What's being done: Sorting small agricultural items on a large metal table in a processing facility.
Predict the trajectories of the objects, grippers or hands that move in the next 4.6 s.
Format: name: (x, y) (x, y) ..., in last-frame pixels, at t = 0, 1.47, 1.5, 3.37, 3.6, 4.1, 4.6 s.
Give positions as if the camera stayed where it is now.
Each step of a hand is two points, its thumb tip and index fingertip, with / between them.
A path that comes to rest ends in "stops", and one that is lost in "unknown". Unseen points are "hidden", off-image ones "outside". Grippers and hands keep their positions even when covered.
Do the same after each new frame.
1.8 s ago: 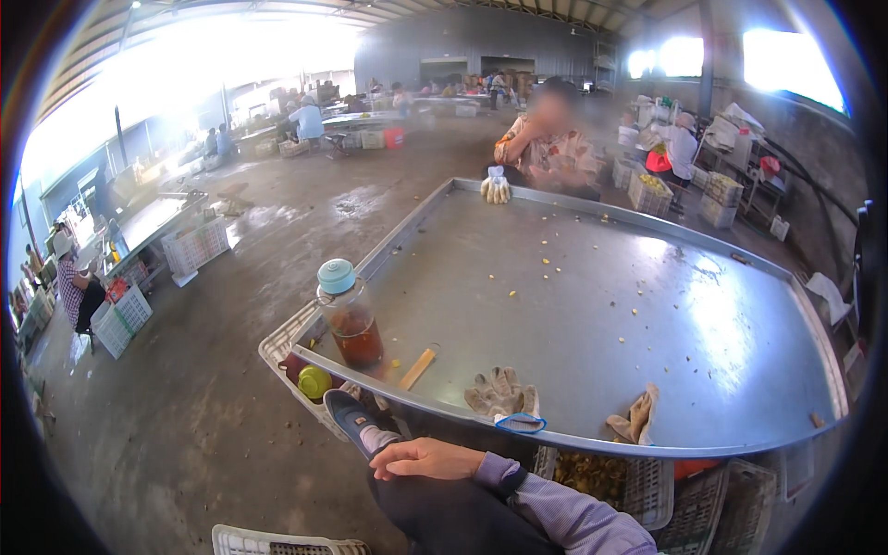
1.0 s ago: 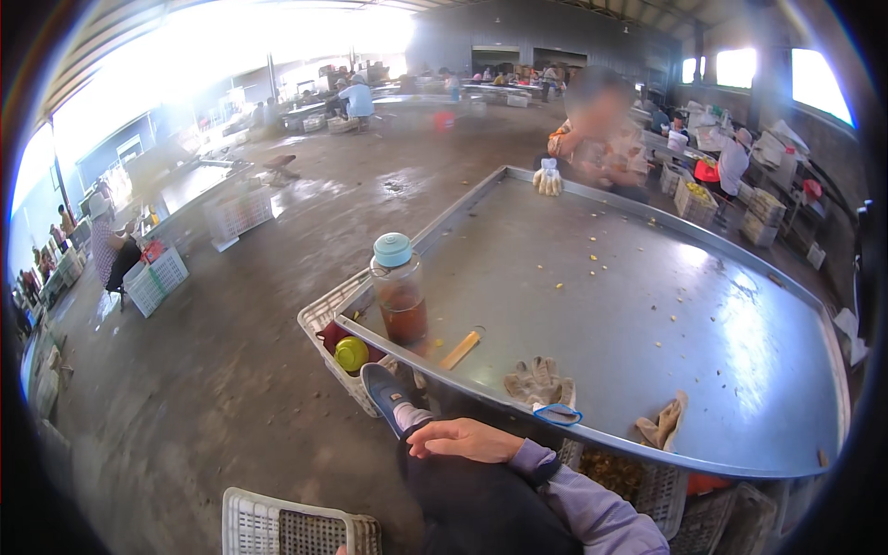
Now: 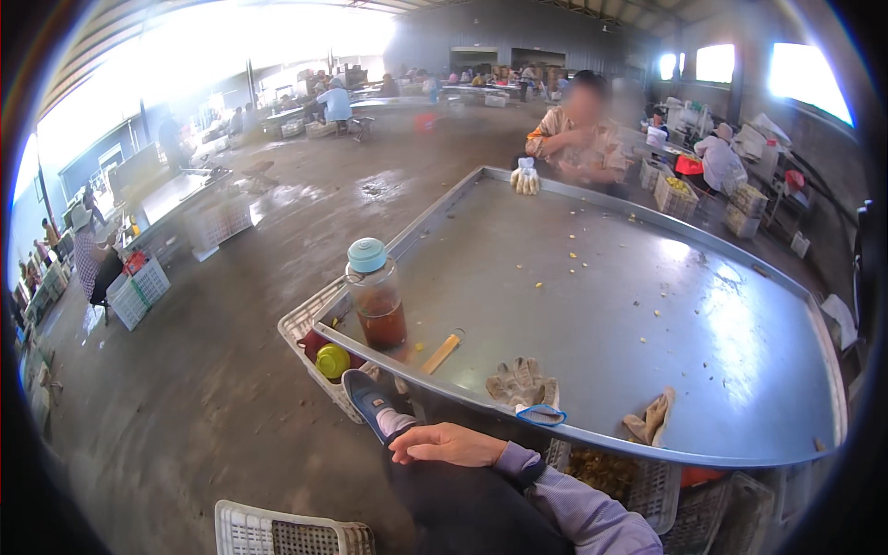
left hand: outside outside outside (369, 554)/(365, 553) stops
right hand: (411, 451)/(394, 451) (449, 500)/(421, 488) (449, 502)/(421, 490) (455, 469)/(434, 470) (449, 470)/(426, 473) (446, 471)/(424, 470) (442, 477)/(421, 476)

